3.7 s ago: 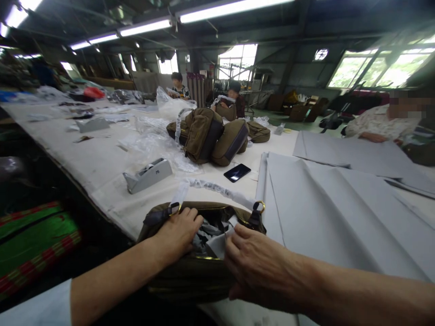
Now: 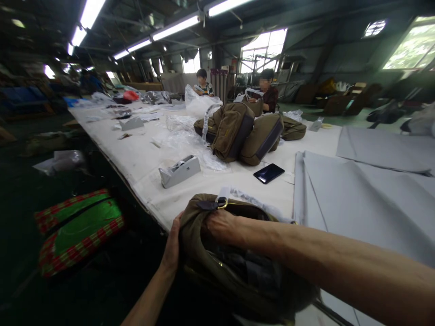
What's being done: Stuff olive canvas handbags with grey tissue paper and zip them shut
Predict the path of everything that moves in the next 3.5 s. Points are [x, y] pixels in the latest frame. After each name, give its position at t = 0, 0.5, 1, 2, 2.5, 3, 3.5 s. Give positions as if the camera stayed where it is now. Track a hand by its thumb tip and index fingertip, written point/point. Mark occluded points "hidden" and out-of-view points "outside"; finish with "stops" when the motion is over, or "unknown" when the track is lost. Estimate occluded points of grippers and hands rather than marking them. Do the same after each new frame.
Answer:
olive canvas handbag: [238, 258] [228, 247] [224, 227] [225, 214] stops
crumpled grey tissue wad: hidden [240, 234] [229, 213] [227, 203] stops
large grey tissue paper sheet: [377, 213] [377, 213] [377, 213] outside outside outside outside
left hand: [176, 216]/[188, 210] [231, 239]/[226, 249] [244, 257]/[249, 228] [358, 292]/[348, 286] [345, 262]/[344, 271] [349, 249]/[345, 258] [357, 246]/[361, 255]

